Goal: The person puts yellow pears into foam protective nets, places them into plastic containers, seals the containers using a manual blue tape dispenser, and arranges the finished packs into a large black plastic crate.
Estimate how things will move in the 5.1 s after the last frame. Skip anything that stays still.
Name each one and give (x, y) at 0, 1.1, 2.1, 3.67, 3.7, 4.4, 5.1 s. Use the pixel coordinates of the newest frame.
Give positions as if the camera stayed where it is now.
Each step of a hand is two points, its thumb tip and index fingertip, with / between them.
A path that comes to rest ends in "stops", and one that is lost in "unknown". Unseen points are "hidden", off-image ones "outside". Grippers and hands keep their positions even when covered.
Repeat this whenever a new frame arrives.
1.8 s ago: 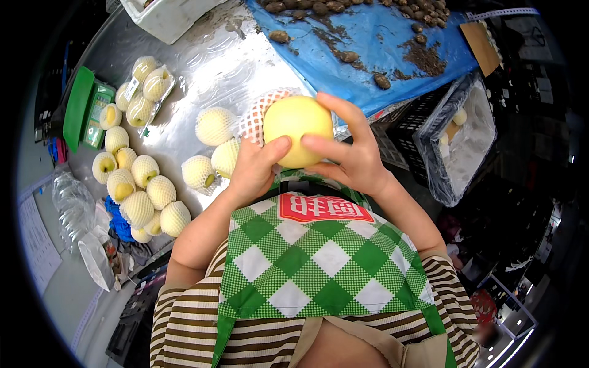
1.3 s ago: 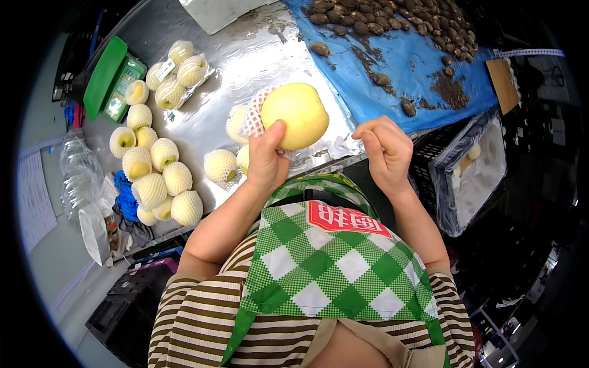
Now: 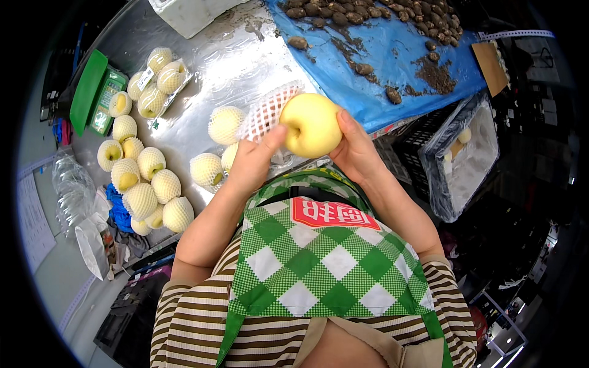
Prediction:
yellow pear: (311, 125) (306, 134) (320, 149) (296, 154) (295, 154) (278, 127) (291, 144)
white foam net: (268, 110) (273, 117) (275, 128) (331, 144) (332, 144) (278, 132) (292, 147)
left hand: (282, 125)/(290, 100) (269, 122)/(296, 118) (292, 156)/(306, 124) (265, 145)/(302, 131) (268, 146)/(301, 131) (298, 149)/(259, 112) (266, 174)/(233, 127)
right hand: (341, 108)/(314, 105) (313, 170)/(323, 113) (318, 177)/(342, 136) (324, 130)/(318, 128) (324, 131)/(323, 129) (321, 146)/(330, 119) (287, 149)/(288, 115)

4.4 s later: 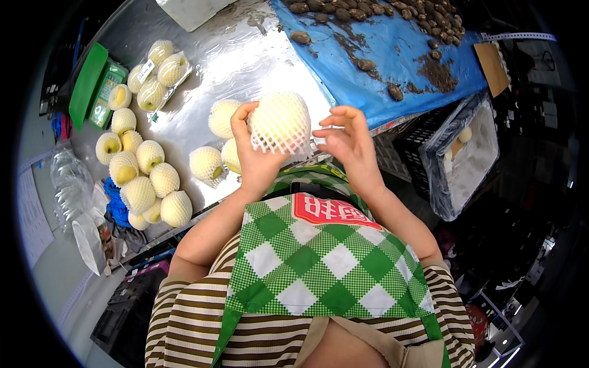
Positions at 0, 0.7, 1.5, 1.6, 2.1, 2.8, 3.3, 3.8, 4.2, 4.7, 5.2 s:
yellow pear: (280, 121) (292, 138) (270, 107) (268, 107) (255, 114) (265, 106) stops
white foam net: (280, 125) (292, 141) (270, 107) (268, 107) (255, 114) (265, 106) stops
yellow pear in foam net: hidden hidden hidden hidden hidden hidden (414, 154) (434, 149) (469, 150) (439, 154) (453, 135)
left hand: (300, 143)/(260, 105) (267, 168)/(234, 120) (247, 116)/(230, 106) (246, 115)/(230, 107) (230, 116)/(221, 107) (211, 117)/(206, 101) (251, 104)/(238, 89) (264, 94)/(253, 75) (379, 108)/(379, 78) (375, 135)/(376, 106) (369, 130)/(367, 104)
right hand: (324, 139)/(333, 112) (289, 142)/(290, 109) (277, 117)/(248, 86) (273, 117)/(251, 80) (253, 117)/(252, 112) (433, 112)/(441, 108) (417, 165)/(418, 161) (426, 148)/(430, 143) (470, 145)/(453, 132) (434, 145)/(424, 149) (454, 150)/(462, 147)

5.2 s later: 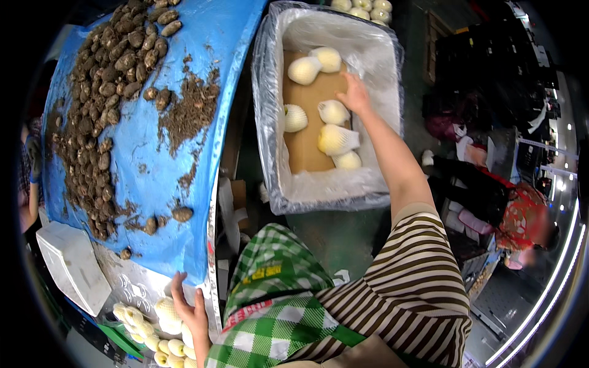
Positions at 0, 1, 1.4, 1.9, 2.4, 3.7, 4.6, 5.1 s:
yellow pear: (327, 60) (271, 162) (175, 316) (180, 354) outside (180, 359) stops
white foam net: (327, 60) (271, 162) (171, 313) (179, 352) (182, 337) (173, 359) (198, 365) (200, 361)
left hand: (198, 290)/(178, 274) (227, 279)/(207, 253) (177, 315)/(160, 290) (187, 351)/(166, 332) (184, 367)/(187, 340) (185, 357)/(173, 337) (168, 348)/(171, 340) (170, 345)/(173, 335)
right hand: (337, 91)/(343, 76) (297, 125)/(262, 137) (184, 309)/(168, 287) (181, 336)/(183, 335) (175, 323)/(177, 323) (199, 355)/(166, 342) (197, 359)/(182, 363) (198, 358)/(184, 361)

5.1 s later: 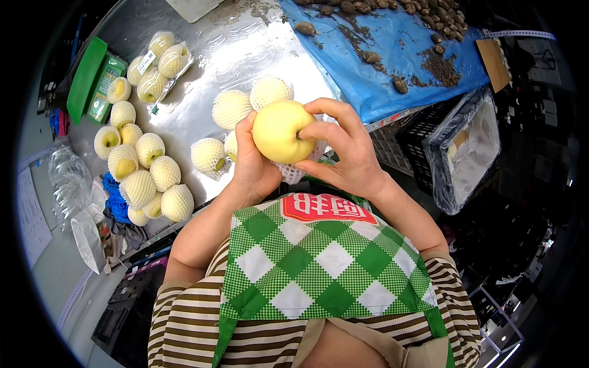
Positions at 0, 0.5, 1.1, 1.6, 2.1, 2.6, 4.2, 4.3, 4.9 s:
yellow pear: (284, 132) (287, 132) (292, 122) (376, 90) (366, 93) (340, 125) (322, 138) (320, 140) (321, 148)
white foam net: (291, 170) (292, 170) (305, 157) (415, 77) (399, 104) (308, 89) (288, 103) (289, 103) (291, 115)
left hand: (249, 112)/(290, 109) (251, 111)/(292, 109) (256, 101)/(301, 102) (354, 65)/(367, 56) (333, 58)/(368, 68) (297, 99)/(322, 101) (279, 106)/(303, 102) (285, 110)/(299, 100) (326, 189)/(313, 114)
right hand: (304, 161)/(310, 136) (307, 162)/(315, 136) (397, 95)/(402, 88) (417, 105)/(426, 104) (423, 120)/(435, 106) (381, 97)/(333, 96) (343, 132)/(325, 111) (343, 129)/(322, 114) (338, 171)/(325, 108)

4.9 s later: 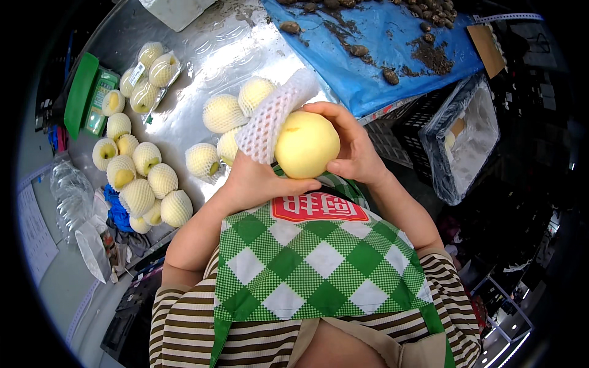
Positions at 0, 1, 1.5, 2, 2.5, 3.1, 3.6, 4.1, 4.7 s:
yellow pear: (306, 144) (302, 135) (278, 130) (297, 146) (295, 162) (262, 125) (256, 127) (263, 140) (261, 134)
white foam net: (274, 114) (275, 111) (292, 161) (273, 156) (311, 133) (265, 127) (257, 134) (263, 140) (261, 134)
left hand: (315, 186)/(297, 112) (311, 168)/(300, 101) (248, 108)/(296, 108) (279, 134)/(307, 125) (275, 154)/(309, 134) (293, 141)/(259, 103) (303, 145)/(263, 114) (250, 155)/(246, 137) (232, 147)/(224, 134)
right hand: (324, 167)/(308, 104) (324, 104)/(304, 110) (375, 96)/(373, 71) (308, 173)/(297, 112) (319, 119)/(301, 124) (334, 130)/(331, 109) (289, 129)/(281, 111) (285, 159)/(282, 115) (280, 150)/(279, 111)

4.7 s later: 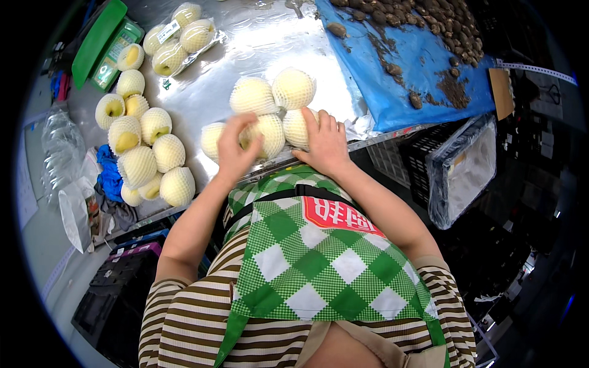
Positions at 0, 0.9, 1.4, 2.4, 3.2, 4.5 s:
yellow pear: (301, 128) (307, 116) stops
white foam net: (301, 128) (307, 116) stops
yellow pear in foam net: (263, 136) (266, 115) (266, 115) (231, 129) (124, 173) (233, 132)
left hand: (257, 133)/(251, 117) (250, 52)/(249, 57) (247, 80)/(229, 65) (258, 141)/(248, 111) (237, 141)/(241, 99) (228, 161)/(225, 141)
right hand: (301, 147)/(311, 108) (307, 150)/(334, 110) (312, 134)/(322, 93) (285, 136)/(255, 110) (279, 157)/(241, 112) (280, 143)/(248, 126)

